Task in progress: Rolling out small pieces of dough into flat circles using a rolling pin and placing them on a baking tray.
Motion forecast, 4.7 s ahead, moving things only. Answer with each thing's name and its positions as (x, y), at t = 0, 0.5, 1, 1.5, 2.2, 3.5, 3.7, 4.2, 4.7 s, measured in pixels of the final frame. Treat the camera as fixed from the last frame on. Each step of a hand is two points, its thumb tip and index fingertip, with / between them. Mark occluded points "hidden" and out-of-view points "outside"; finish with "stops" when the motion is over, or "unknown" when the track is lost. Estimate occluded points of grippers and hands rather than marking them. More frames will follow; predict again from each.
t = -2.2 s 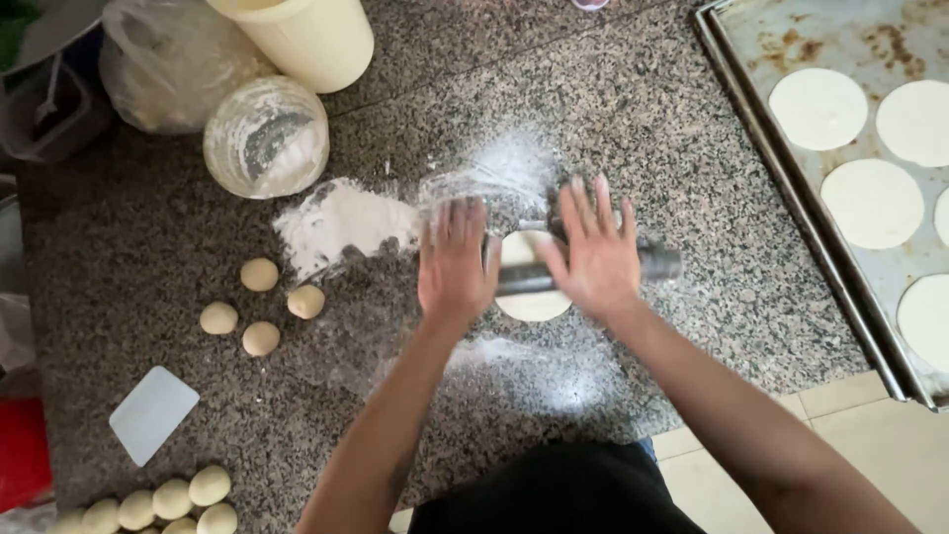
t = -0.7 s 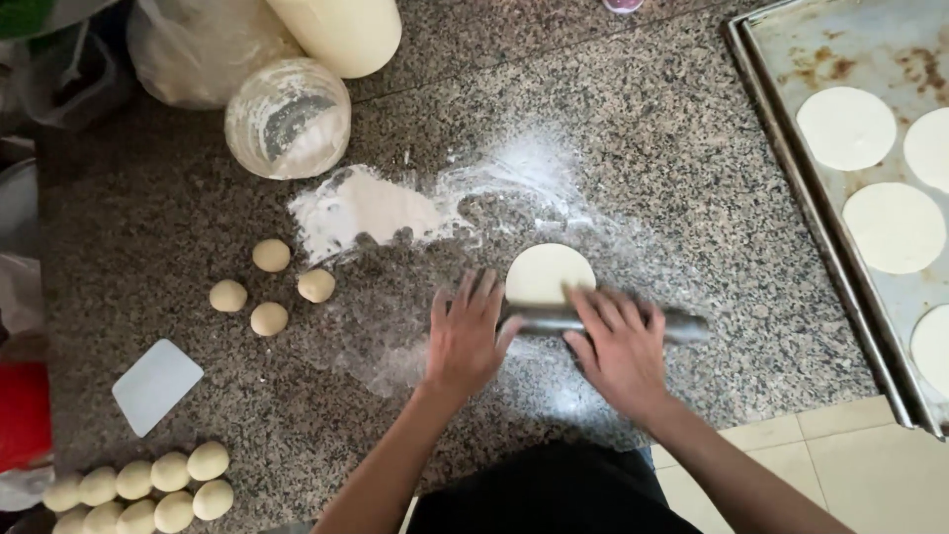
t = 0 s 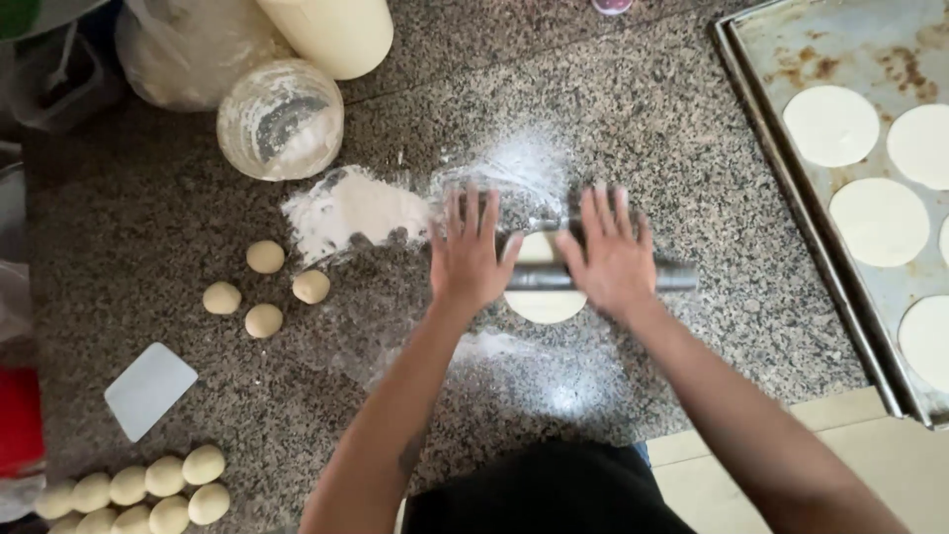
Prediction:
dark metal rolling pin: (565, 276) (590, 315) (664, 264) (568, 312) (563, 304) (663, 261) (639, 255) (563, 301) (563, 294)
flat dough circle: (546, 277) (553, 278) (561, 296) (540, 285) (536, 278) (583, 315) (550, 292) (538, 283) (537, 277)
left hand: (518, 238)/(495, 193) (511, 331)/(518, 294) (565, 279)/(551, 267) (504, 309)/(498, 274) (509, 289)/(499, 251) (581, 309)/(571, 295) (525, 302)/(510, 276) (513, 268)/(485, 229) (512, 275)/(496, 237)
right hand: (557, 238)/(585, 194) (591, 337)/(583, 299) (648, 287)/(674, 249) (569, 329)/(569, 295) (554, 285)/(570, 243) (651, 287)/(677, 251) (629, 280)/(646, 246) (554, 276)/(569, 237) (558, 273)/(577, 233)

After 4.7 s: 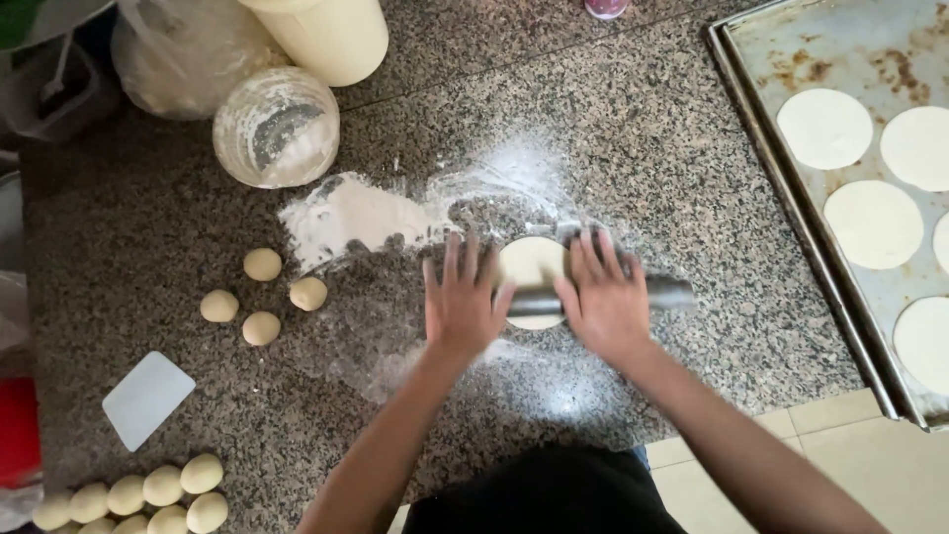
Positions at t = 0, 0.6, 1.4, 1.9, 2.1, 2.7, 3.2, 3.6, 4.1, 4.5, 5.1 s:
dark metal rolling pin: (560, 300) (574, 334) (640, 258) (561, 318) (555, 279) (560, 295) (645, 297) (679, 282) (562, 326) (553, 279) (557, 289)
flat dough circle: (535, 283) (541, 289) (558, 295) (535, 291) (537, 284) (539, 293) (546, 303) (566, 324) (540, 296) (536, 285) (541, 290)
left hand: (510, 282)/(494, 244) (508, 345)/(517, 311) (533, 300)/(523, 283) (510, 303)/(486, 269) (506, 232)/(482, 191) (510, 270)/(491, 230) (518, 302)/(504, 264) (575, 307)/(560, 296) (502, 327)/(496, 288) (502, 231)/(477, 186) (514, 257)/(494, 213)
right hand: (555, 279)/(574, 240) (585, 353)/(576, 315) (628, 282)/(650, 247) (553, 310)/(561, 270) (553, 238)/(576, 200) (551, 265)/(572, 220) (640, 323)/(651, 289) (665, 307)/(694, 272) (571, 343)/(567, 310) (550, 234)/(570, 192) (555, 254)/(578, 208)

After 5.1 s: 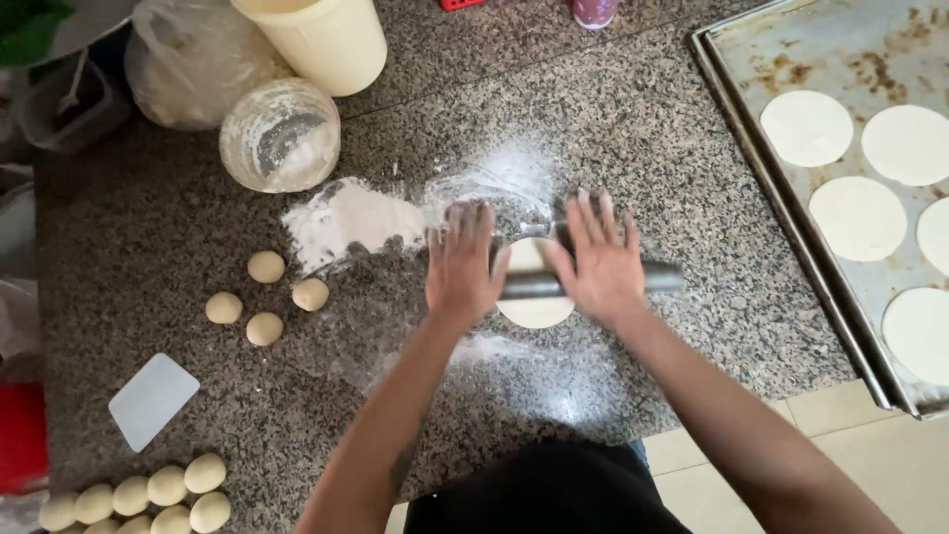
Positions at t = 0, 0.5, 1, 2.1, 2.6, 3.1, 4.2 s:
dark metal rolling pin: (552, 282) (620, 277) (652, 251) (556, 304) (640, 261) (635, 247) (545, 280)
flat dough circle: (535, 283) (542, 292) (572, 293) (530, 283) (531, 285) (550, 278) (530, 274)
left hand: (509, 251)/(489, 209) (513, 296)/(501, 258) (559, 280)/(552, 276) (496, 308)/(492, 269) (519, 273)/(501, 241) (519, 285)/(513, 274) (506, 247)/(486, 208)
right hand: (549, 247)/(571, 203) (617, 304)/(626, 268) (638, 278)/(660, 242) (544, 310)/(557, 260) (628, 285)/(650, 248) (623, 275)/(642, 242) (541, 242)/(558, 205)

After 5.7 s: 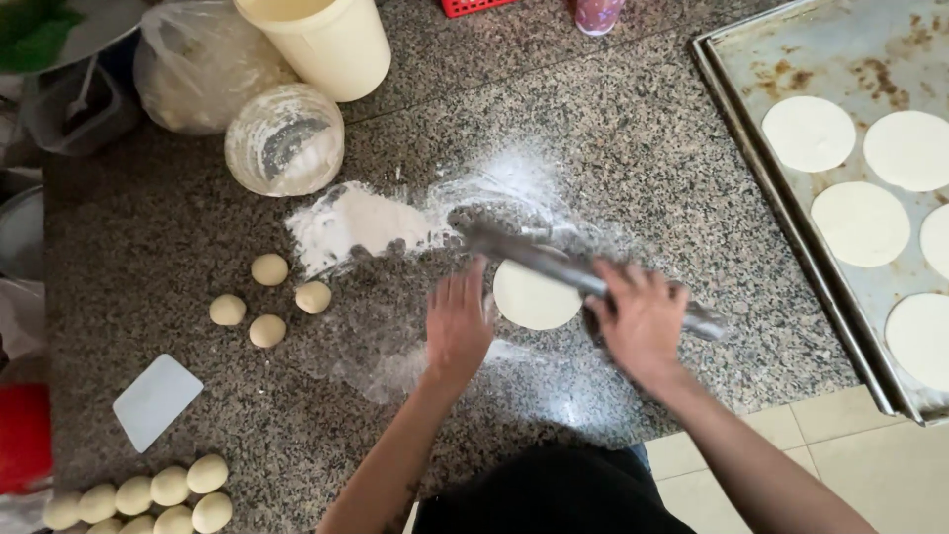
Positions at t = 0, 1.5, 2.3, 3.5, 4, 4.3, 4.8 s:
dark metal rolling pin: (590, 280) (558, 303) (468, 266) (443, 252) stops
flat dough circle: (538, 288) (532, 286) (537, 292) (696, 296) (824, 213) (890, 166) (927, 89)
left hand: (489, 299)/(479, 264) (512, 292)/(500, 253) (453, 303)/(447, 266) (682, 257)/(669, 223) (831, 184)/(793, 184) (893, 144)/(869, 136) (914, 70)/(897, 58)
right hand: (590, 299)/(596, 264) (554, 285)/(563, 246) (557, 283)/(565, 250) (780, 274)/(714, 264) (873, 209)/(841, 204) (925, 156)/(904, 159) outside

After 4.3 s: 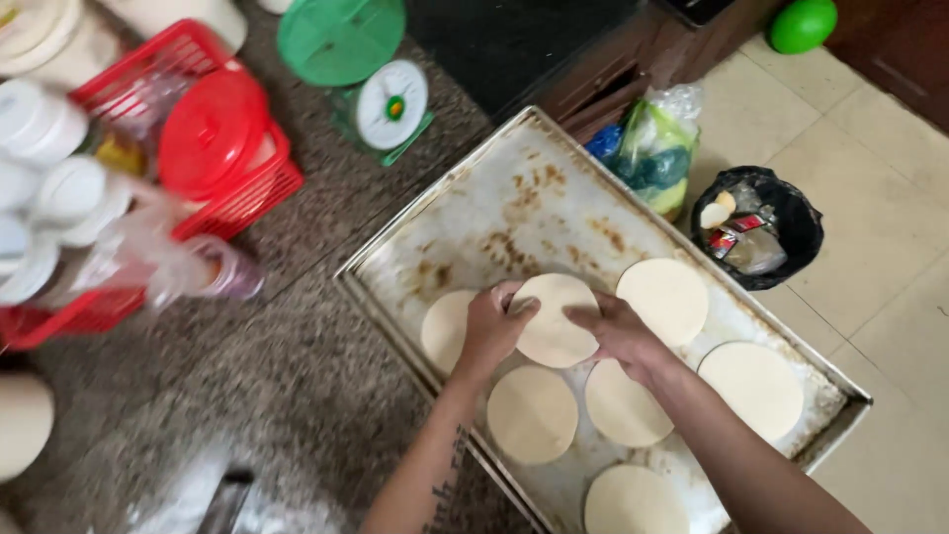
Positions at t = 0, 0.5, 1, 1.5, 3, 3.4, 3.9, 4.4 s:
dark metal rolling pin: (222, 507) (222, 507) (222, 507) (222, 507) (316, 483) (404, 430) (403, 448) (418, 443)
flat dough circle: (555, 319) (569, 214) (589, 215) stops
left hand: (540, 306)/(529, 291) (549, 203)/(539, 188) (566, 239)/(565, 207) (304, 445)/(279, 420) outside outside outside outside
right hand: (566, 313)/(567, 303) (601, 210)/(598, 220) (600, 224)/(607, 214) (533, 318)/(532, 301) outside outside/(381, 504) outside/(379, 518) outside/(385, 509)

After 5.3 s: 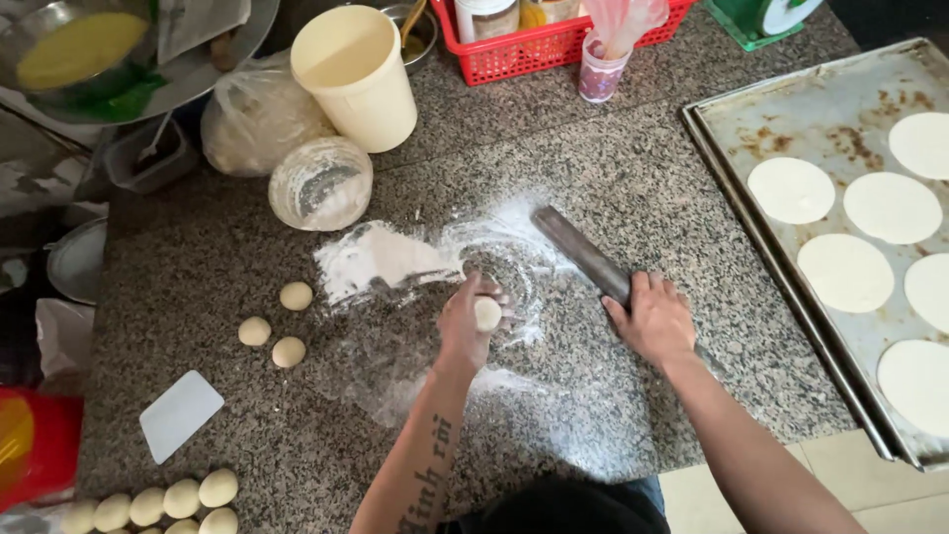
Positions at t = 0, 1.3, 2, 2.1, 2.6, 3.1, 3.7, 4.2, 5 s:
dark metal rolling pin: (615, 283) (623, 287) (625, 288) (622, 286) (620, 287) (619, 289) (623, 289) (618, 293) (528, 326)
small dough ball: (485, 313) (497, 320) (502, 326) (502, 327) (505, 331) (505, 331) (505, 331) (517, 335) (504, 314)
left hand: (471, 275)/(494, 292) (488, 277)/(500, 305) (532, 297)/(511, 268) (540, 283)/(519, 255) (414, 223)/(394, 210) (541, 286)/(523, 260) (500, 315)/(491, 311) (542, 272)/(515, 248) (490, 327)/(477, 304)
right hand: (607, 304)/(637, 293) (608, 304)/(637, 292) (607, 302)/(637, 289) (607, 302)/(636, 289) (605, 302)/(635, 287) (606, 305)/(638, 289) (607, 302)/(636, 289) (602, 308)/(634, 289) (520, 339)/(526, 303)

